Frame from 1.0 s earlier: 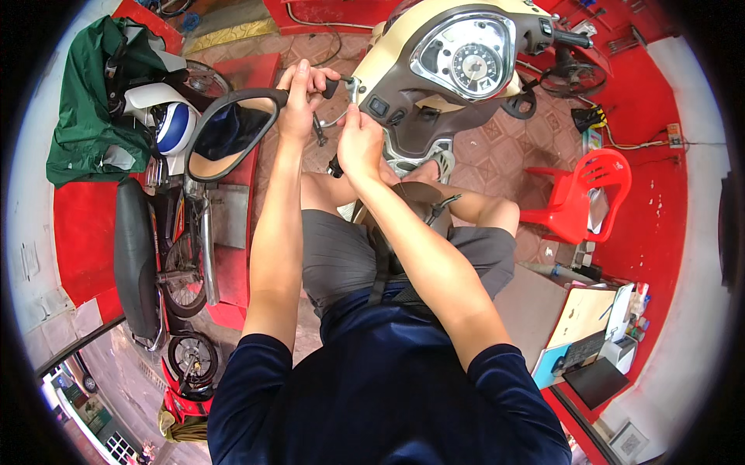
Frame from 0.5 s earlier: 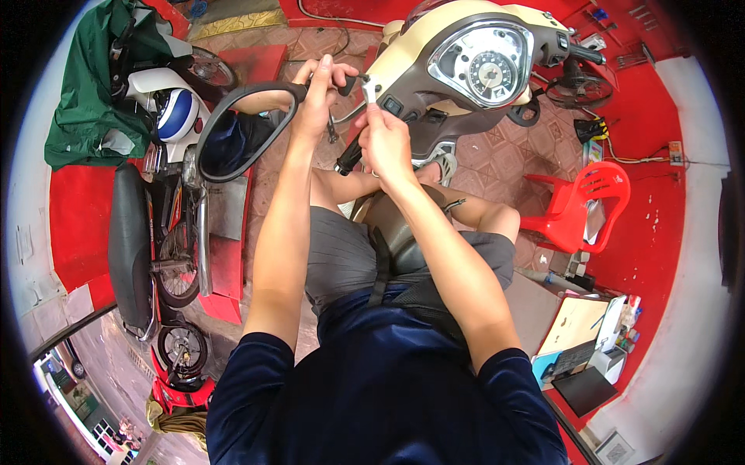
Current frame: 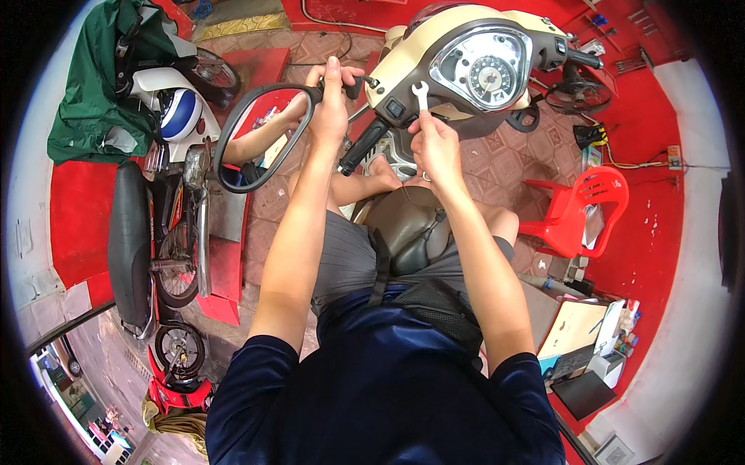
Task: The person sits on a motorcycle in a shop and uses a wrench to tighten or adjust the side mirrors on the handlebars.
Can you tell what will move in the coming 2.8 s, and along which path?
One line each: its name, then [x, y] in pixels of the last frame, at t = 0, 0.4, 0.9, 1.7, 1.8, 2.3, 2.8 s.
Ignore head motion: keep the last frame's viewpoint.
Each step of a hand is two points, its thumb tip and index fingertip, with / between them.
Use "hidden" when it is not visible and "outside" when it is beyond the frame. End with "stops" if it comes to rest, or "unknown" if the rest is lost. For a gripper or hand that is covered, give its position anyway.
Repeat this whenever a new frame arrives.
black oval side mirror: [265, 136] [261, 135] [261, 135] [244, 111] [244, 108] stops
silver open-end wrench: [423, 106] [392, 109] [386, 101] [367, 101] [365, 99] [369, 102] [413, 107]
left hand: [331, 61]/[346, 79] [332, 59]/[342, 78] [341, 67]/[346, 80] [321, 55]/[328, 77] stops
right hand: [425, 112]/[410, 133] [396, 114]/[386, 135] [393, 109]/[385, 131] [363, 106]/[347, 122] [361, 106]/[344, 119] [366, 110]/[351, 125] [415, 104]/[409, 123]

